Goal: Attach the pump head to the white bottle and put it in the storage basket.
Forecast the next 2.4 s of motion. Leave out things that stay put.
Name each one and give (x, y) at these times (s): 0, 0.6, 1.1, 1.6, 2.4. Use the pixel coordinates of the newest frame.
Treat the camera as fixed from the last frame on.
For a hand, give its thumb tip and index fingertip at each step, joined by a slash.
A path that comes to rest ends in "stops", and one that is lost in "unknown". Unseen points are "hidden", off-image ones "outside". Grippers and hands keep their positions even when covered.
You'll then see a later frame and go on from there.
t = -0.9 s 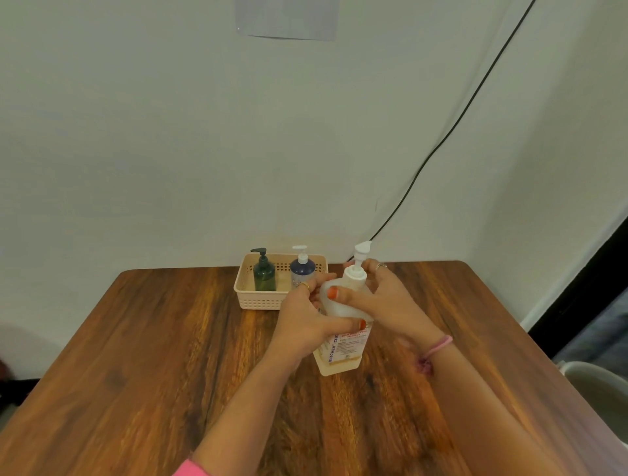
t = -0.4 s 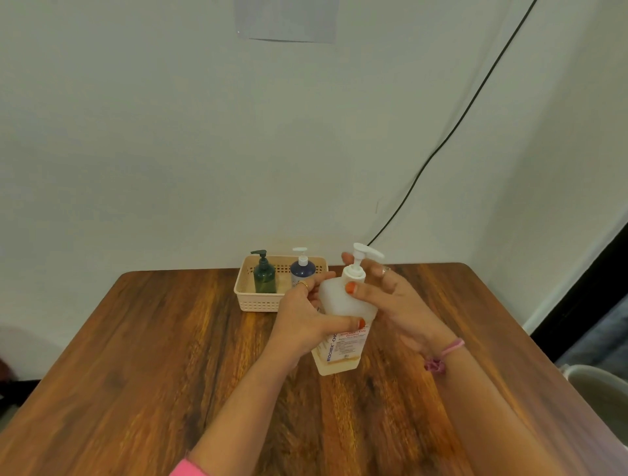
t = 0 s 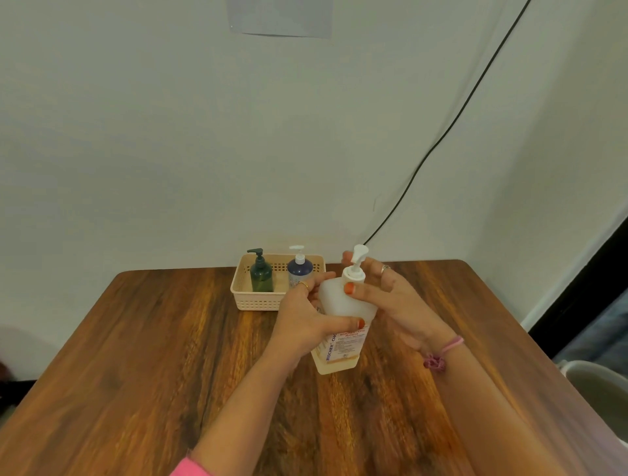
white translucent bottle: (342, 327) (349, 321) (356, 307) (365, 276) (359, 271)
white pump head: (356, 264) (360, 264) (361, 265) (367, 245) (358, 250)
left hand: (363, 322)/(337, 272) (367, 318)/(343, 272) (367, 311)/(346, 271) (373, 275)/(352, 257) (355, 275)/(349, 261)
right hand: (349, 287)/(343, 262) (354, 290)/(348, 269) (369, 304)/(368, 276) (372, 275)/(376, 257) (361, 271)/(367, 259)

